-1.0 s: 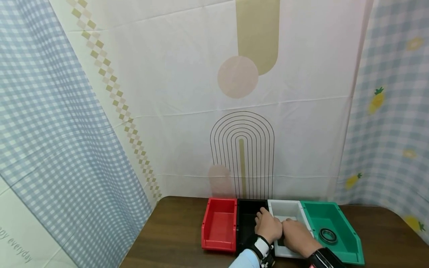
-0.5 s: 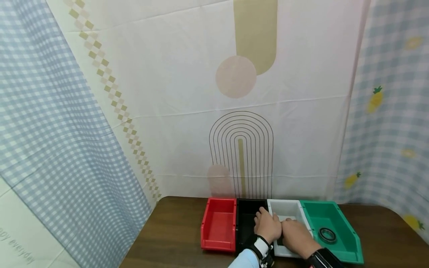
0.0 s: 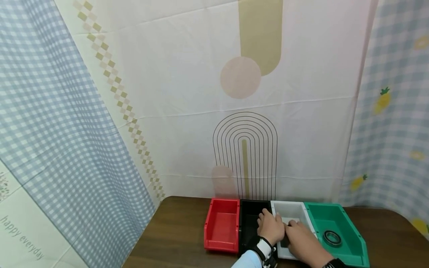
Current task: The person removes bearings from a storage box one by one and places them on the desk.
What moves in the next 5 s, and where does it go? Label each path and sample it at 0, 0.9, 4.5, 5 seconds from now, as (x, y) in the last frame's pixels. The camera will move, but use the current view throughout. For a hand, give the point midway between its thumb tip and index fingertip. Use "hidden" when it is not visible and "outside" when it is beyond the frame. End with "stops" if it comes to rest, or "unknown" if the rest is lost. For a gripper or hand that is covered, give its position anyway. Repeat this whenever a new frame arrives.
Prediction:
black metal ring bearing: (286, 239) (295, 240) hidden hidden

